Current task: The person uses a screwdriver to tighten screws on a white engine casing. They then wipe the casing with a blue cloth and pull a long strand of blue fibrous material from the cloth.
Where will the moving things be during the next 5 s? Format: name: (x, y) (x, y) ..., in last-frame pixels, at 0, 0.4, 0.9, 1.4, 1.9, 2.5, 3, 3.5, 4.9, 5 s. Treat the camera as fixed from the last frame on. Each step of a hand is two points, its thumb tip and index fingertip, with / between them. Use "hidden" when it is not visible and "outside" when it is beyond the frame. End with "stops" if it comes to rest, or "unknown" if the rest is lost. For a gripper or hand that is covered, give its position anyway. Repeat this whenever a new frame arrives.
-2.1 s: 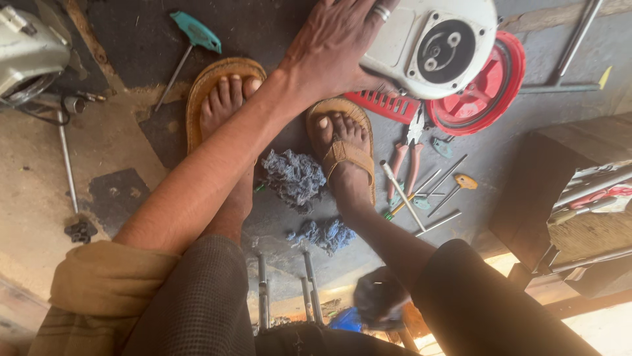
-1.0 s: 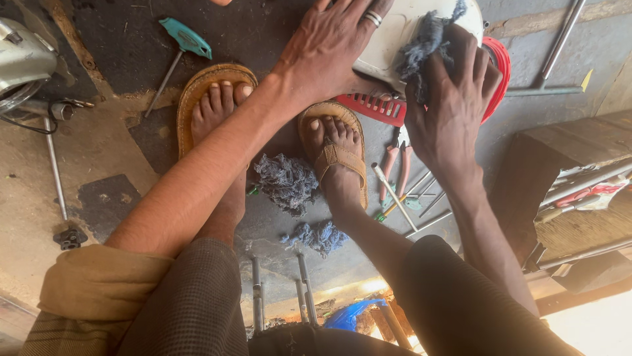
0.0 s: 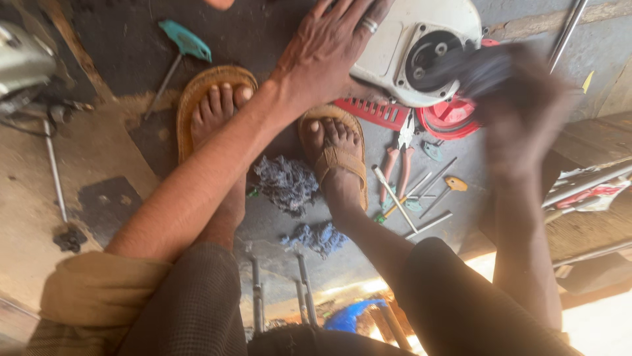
white engine casing with red grille: (415, 51) (416, 52) (415, 52) (412, 50) (404, 55) (418, 104) (401, 165) (378, 152) (383, 164) (389, 167)
blue fibrous rag: (479, 71) (550, 52) (588, 34) (545, 29) (484, 39) (552, 78) (542, 129) (502, 141) (536, 125) (545, 129)
left hand: (375, 99)/outside (376, 106)/outside (377, 106)/outside (373, 103)/outside (357, 89)/outside (351, 156)/(318, 11) (331, 219)/(266, 37) (247, 173)/(236, 86) (311, 214)/(246, 60) (315, 224)/(251, 69)
right hand: (478, 83)/(472, 65) (507, 72)/(543, 40) (567, 57)/(566, 28) (513, 55)/(533, 29) (481, 44)/(442, 53) (510, 114)/(501, 79) (476, 151)/(478, 126) (455, 134)/(454, 116) (474, 209)/(507, 100) (477, 208)/(516, 101)

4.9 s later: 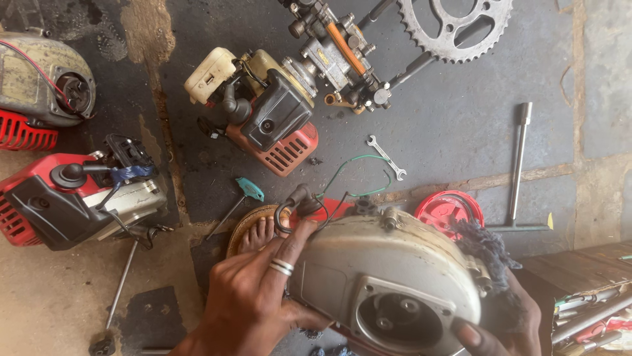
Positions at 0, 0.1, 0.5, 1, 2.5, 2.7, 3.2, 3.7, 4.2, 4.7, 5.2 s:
white engine casing with red grille: (385, 282) (389, 284) (399, 290) (379, 243) (384, 181) (382, 184) (385, 184) (383, 187) (387, 187) stops
blue fibrous rag: (489, 257) (497, 260) (519, 278) (458, 228) (393, 186) (391, 191) (391, 181) (417, 186) (462, 204) (447, 213) (470, 185)
left hand: (333, 322)/(302, 215) (337, 329)/(305, 220) (318, 284)/(313, 233) (342, 273)/(318, 195) (372, 221)/(372, 157) (367, 218)/(372, 159) stops
right hand: (458, 321)/(470, 239) (461, 321)/(477, 240) (464, 319)/(482, 244) (436, 268)/(444, 219) (384, 206)/(383, 188) (399, 215)/(392, 204) (389, 206)/(391, 186) (421, 198)/(421, 178) (457, 228)/(451, 215) (442, 239)/(442, 224) (458, 198)/(465, 180)

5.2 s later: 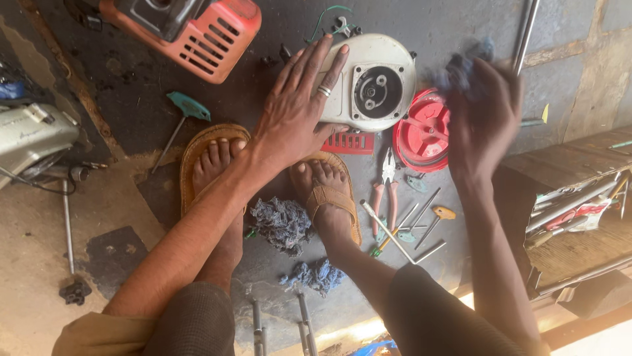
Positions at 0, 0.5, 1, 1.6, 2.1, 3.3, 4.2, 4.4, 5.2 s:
white engine casing with red grille: (365, 84) (363, 84) (362, 82) (357, 82) (360, 82) hidden (344, 82) (347, 83) (348, 87)
blue fibrous rag: (464, 71) (463, 109) (344, 162) (353, 139) (321, 116) (286, 144) (305, 171) (388, 147) (426, 147)
left hand: (340, 131)/(342, 50) (341, 132)/(322, 43) (341, 132)/(310, 43) (321, 125)/(302, 48) (305, 117)/(302, 52) unknown
right hand: (449, 90)/(459, 65) (457, 108)/(456, 101) (368, 158)/(352, 137) (364, 171)/(349, 154) (339, 152)/(312, 126) (298, 186)/(290, 155) (342, 204)/(323, 163) (389, 160)/(395, 130) (428, 147)/(425, 141)

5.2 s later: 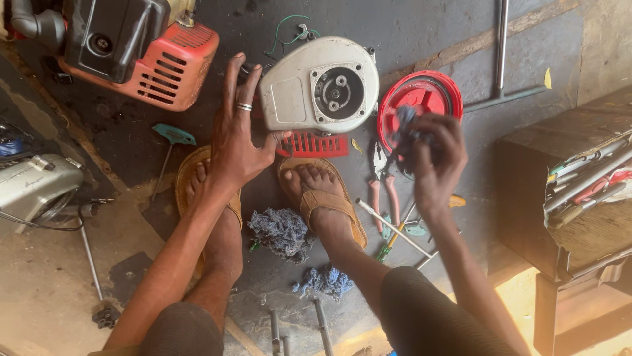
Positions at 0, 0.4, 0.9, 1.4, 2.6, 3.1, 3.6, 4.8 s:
white engine casing with red grille: (319, 89) (318, 87) (321, 87) (326, 86) (336, 82) (332, 77) (320, 85) (323, 89)
blue fibrous rag: (410, 136) (399, 53) (421, 70) (287, 103) (284, 65) (275, 92) (322, 114) (360, 123)
left hand: (289, 132)/(254, 65) (286, 132)/(255, 67) (293, 133)/(258, 65) (289, 139)/(255, 64) (293, 133)/(258, 61) (296, 139)/(260, 57) (300, 144)/(256, 55) (276, 85)/(271, 72)
right hand: (412, 136)/(408, 130) (395, 70)/(401, 43) (432, 74)/(418, 61) (305, 138)/(280, 107) (285, 95)/(265, 57) (294, 105)/(277, 74) (332, 124)/(308, 107) (372, 134)/(364, 121)

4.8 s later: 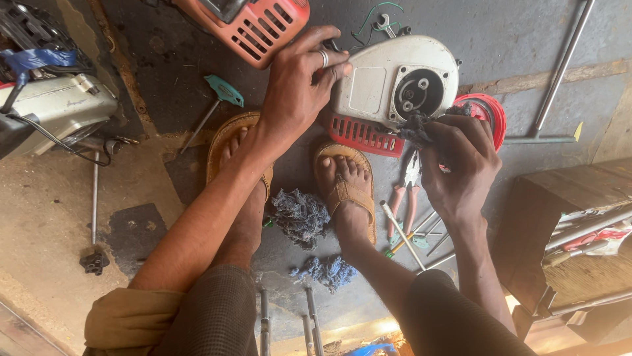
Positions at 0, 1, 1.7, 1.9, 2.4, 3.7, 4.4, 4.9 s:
blue fibrous rag: (425, 131) (454, 104) (449, 77) (425, 87) (434, 96) (421, 92) (467, 95) (458, 137)
left hand: (348, 70)/(345, 55) (349, 69)/(344, 52) (361, 126)/(381, 57) stops
right hand: (433, 143)/(431, 129) (453, 120)/(461, 104) (450, 93)/(448, 76) (408, 112)/(398, 96) (423, 103)/(430, 96) (406, 108)/(403, 94) (467, 94)/(467, 84) (509, 146)/(478, 110)

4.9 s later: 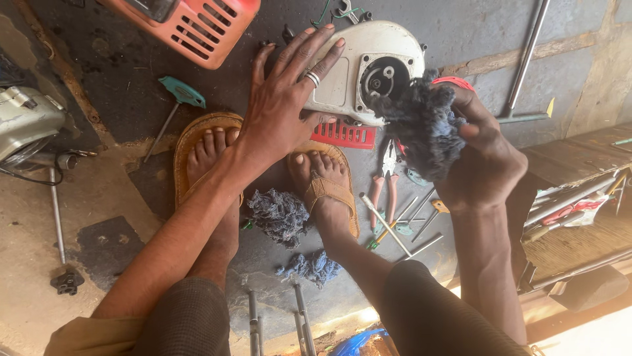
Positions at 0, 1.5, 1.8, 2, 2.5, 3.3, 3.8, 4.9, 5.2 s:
white engine casing with red grille: (365, 76) (297, 75) (295, 79) (303, 78) (330, 72) (336, 77) (341, 76) (349, 76) (349, 76)
blue fibrous rag: (423, 124) (358, 77) (357, 82) (366, 70) (351, 79) (360, 88) (373, 93) (431, 182) (378, 189)
left hand: (328, 120)/(340, 48) (286, 107)/(284, 98) (283, 109)/(279, 94) unknown
right hand: (472, 130)/(441, 94) (336, 131)/(331, 102) (343, 129)/(343, 90) (335, 124)/(331, 92) (353, 131)/(352, 113) (372, 133)/(364, 110) (386, 130)/(377, 100) (440, 185)/(435, 169) (420, 189)/(421, 170)

